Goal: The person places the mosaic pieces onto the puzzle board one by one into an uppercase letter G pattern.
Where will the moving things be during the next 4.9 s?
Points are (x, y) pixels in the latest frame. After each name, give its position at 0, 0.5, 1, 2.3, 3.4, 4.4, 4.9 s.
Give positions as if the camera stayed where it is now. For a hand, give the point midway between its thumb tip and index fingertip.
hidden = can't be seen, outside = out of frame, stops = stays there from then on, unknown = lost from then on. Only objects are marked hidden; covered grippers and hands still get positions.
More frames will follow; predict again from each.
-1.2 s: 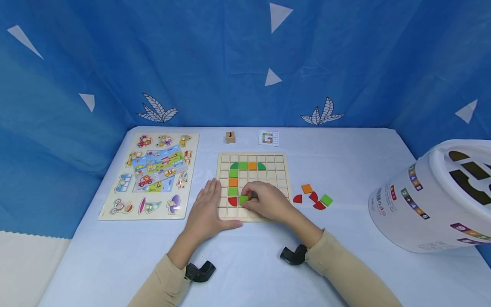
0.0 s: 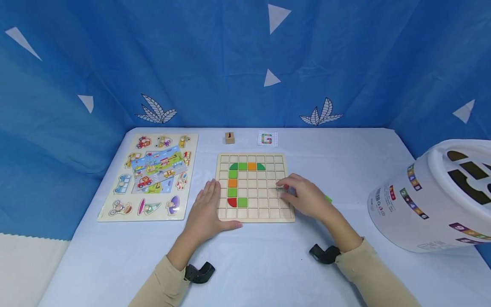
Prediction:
orange square tile: (306, 188) (307, 188) (300, 184) (253, 201) stops
right hand: (278, 192) (305, 191) (297, 188) (250, 206) (296, 199) (301, 204) (303, 209)

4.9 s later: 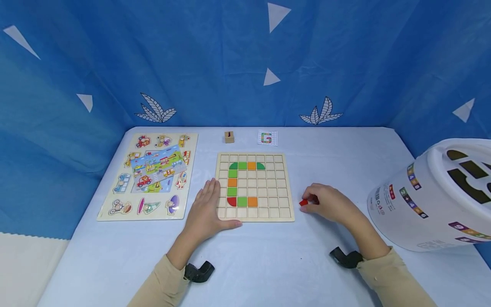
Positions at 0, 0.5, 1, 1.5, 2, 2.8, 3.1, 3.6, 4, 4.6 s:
red quarter-circle tile: (304, 202) (305, 204) (297, 198) (267, 199) (262, 200) stops
light green square tile: (325, 199) (325, 199) (325, 199) (325, 199) (325, 199) (325, 199) (325, 199) (325, 199) (325, 198) (280, 188)
right hand: (303, 209) (303, 210) (293, 202) (263, 205) (257, 205) (279, 199) (307, 196) (325, 200) (323, 199) (277, 190)

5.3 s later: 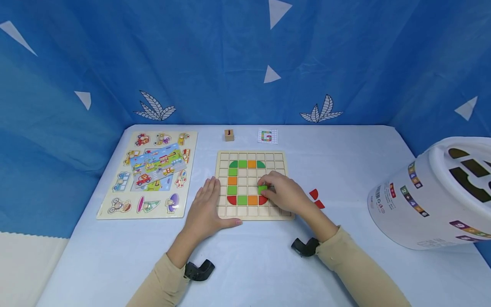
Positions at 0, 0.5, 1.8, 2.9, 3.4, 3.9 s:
red quarter-circle tile: (314, 194) (314, 194) (313, 190) (262, 178) stops
right hand: (259, 191) (260, 192) (310, 193) (257, 181) (259, 182) (271, 183)

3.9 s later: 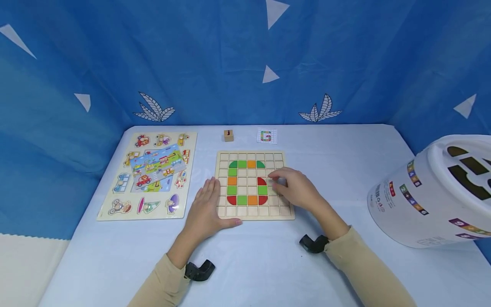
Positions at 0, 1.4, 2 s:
right hand: (271, 183) (313, 208) unknown

